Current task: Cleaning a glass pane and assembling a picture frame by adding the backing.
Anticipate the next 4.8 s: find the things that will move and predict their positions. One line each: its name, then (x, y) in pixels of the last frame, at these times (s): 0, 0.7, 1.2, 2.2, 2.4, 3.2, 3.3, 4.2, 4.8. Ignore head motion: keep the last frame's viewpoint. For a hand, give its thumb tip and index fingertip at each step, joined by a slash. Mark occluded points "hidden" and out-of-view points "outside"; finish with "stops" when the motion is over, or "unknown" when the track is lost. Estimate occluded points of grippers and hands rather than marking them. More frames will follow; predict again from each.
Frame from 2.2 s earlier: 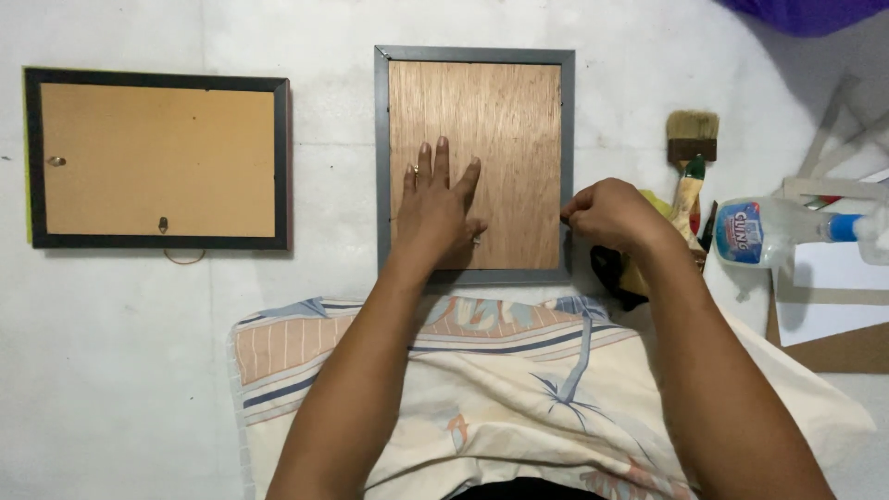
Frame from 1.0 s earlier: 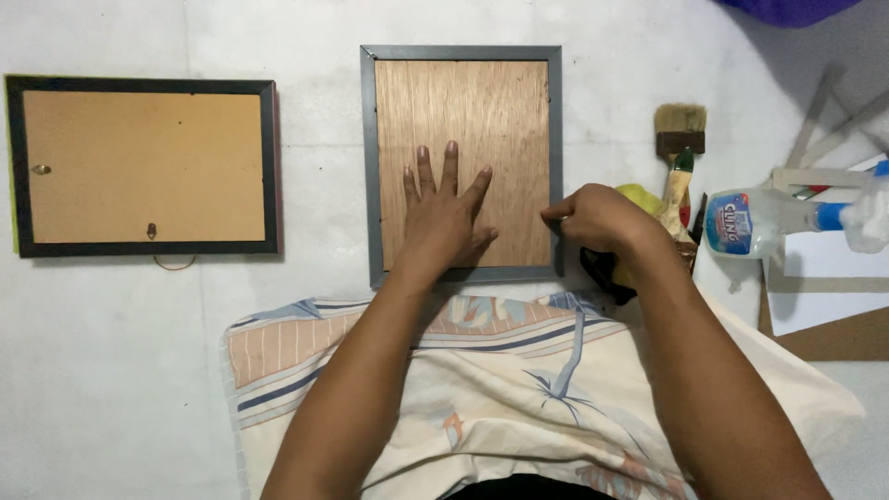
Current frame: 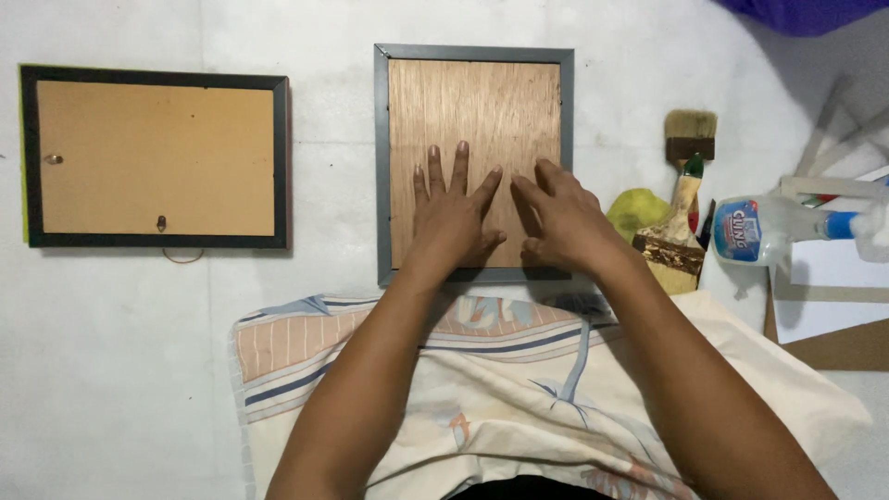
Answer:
wide paintbrush with green-tipped pale handle: (676, 228) (676, 228) (676, 228) (694, 229) (702, 227) (477, 258) (510, 252) (567, 190) (591, 158)
left hand: (502, 235)/(497, 169) (484, 223)/(460, 148) (486, 226)/(451, 151) (459, 188)/(414, 126) (447, 199)/(401, 126) (435, 213)/(384, 149) stops
right hand: (527, 247)/(516, 181) (532, 256)/(523, 184) (529, 251)/(525, 176) (680, 228)/(700, 235) (694, 217)/(717, 221) (498, 274)/(495, 254) (530, 265)/(528, 248) (582, 198)/(582, 190) (609, 167)/(611, 149)

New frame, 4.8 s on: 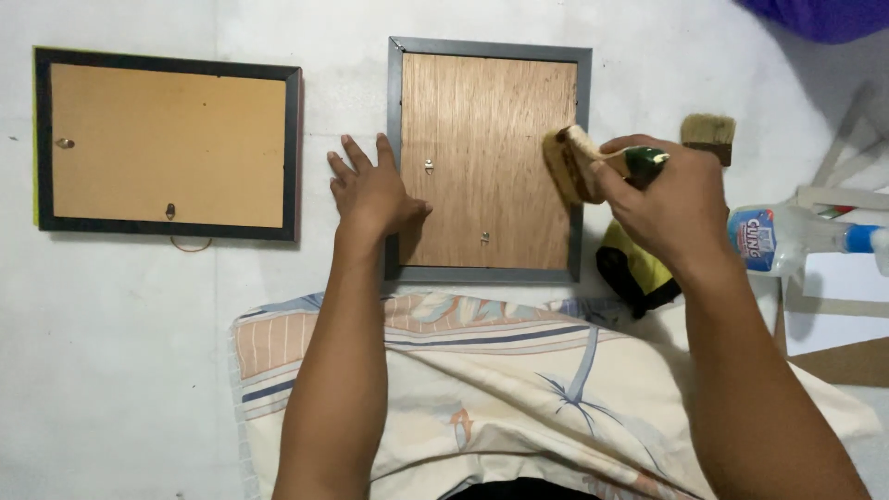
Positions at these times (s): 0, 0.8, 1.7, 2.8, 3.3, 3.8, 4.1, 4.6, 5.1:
wide paintbrush with green-tipped pale handle: (589, 161) (618, 171) (600, 177) (609, 166) (631, 164) (632, 178) (658, 148) (638, 164) (635, 169)
left hand: (425, 208)/(378, 138) (428, 209)/(378, 132) (494, 222)/(478, 170) (521, 256)/(513, 190) stops
right hand: (607, 171)/(610, 152) (624, 163)/(645, 187) (616, 179)/(621, 172) (621, 169)/(627, 154) (650, 158)/(640, 168) (656, 164)/(649, 175) (695, 139)/(677, 142) (657, 159)/(648, 161) (660, 149)/(650, 155)

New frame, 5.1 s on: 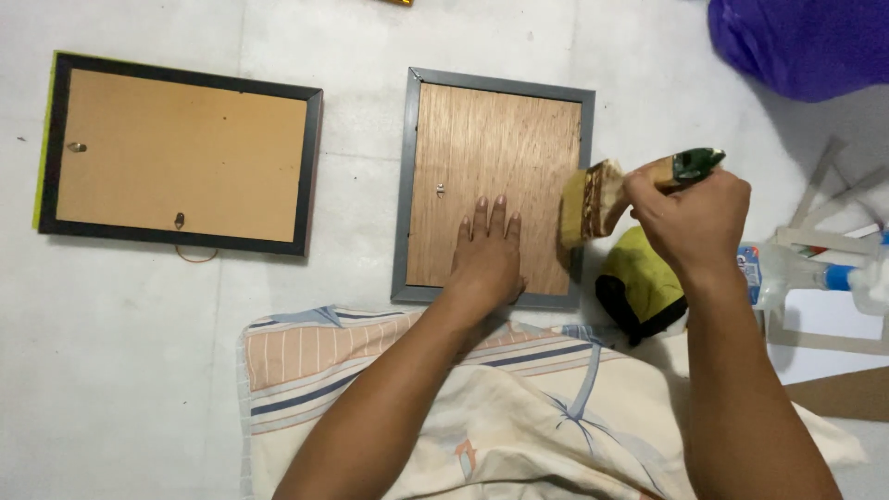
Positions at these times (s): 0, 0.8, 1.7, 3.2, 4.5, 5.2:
wide paintbrush with green-tipped pale handle: (624, 193) (632, 179) (632, 163) (422, 232) (672, 180) (684, 183)
left hand: (522, 278)/(512, 214) (524, 278)/(515, 214) (522, 273)/(515, 212) (498, 235)/(487, 222) (527, 226)/(511, 204) (484, 205)/(464, 174)
right hand: (645, 177)/(635, 183) (651, 171)/(653, 169) (642, 167)/(647, 156) (429, 219)/(440, 212) (697, 181)/(695, 170) (705, 184)/(698, 177)

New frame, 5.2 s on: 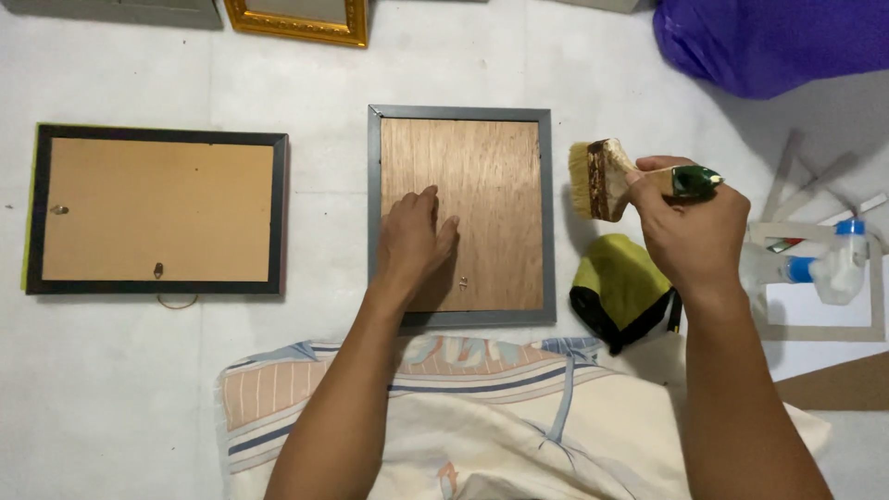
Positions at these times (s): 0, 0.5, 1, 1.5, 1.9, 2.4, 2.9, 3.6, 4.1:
wide paintbrush with green-tipped pale handle: (628, 181) (588, 201) (576, 206) (533, 230) (522, 236) (556, 206) (501, 280) (559, 228) (501, 249)
left hand: (451, 219)/(431, 191) (446, 214)/(426, 183) (447, 214)/(426, 186) (444, 205)/(423, 181) (444, 208)/(424, 184) (446, 219)/(420, 190) (438, 204)/(416, 184) (433, 197)/(411, 178) (432, 198)/(412, 179)
right hand: (645, 180)/(641, 174) (591, 198)/(598, 193) (582, 204)/(586, 199) (548, 228)/(547, 222) (537, 238)/(531, 228) (556, 216)/(557, 209) (521, 290)/(517, 280) (572, 241)/(568, 229) (519, 258)/(514, 236)

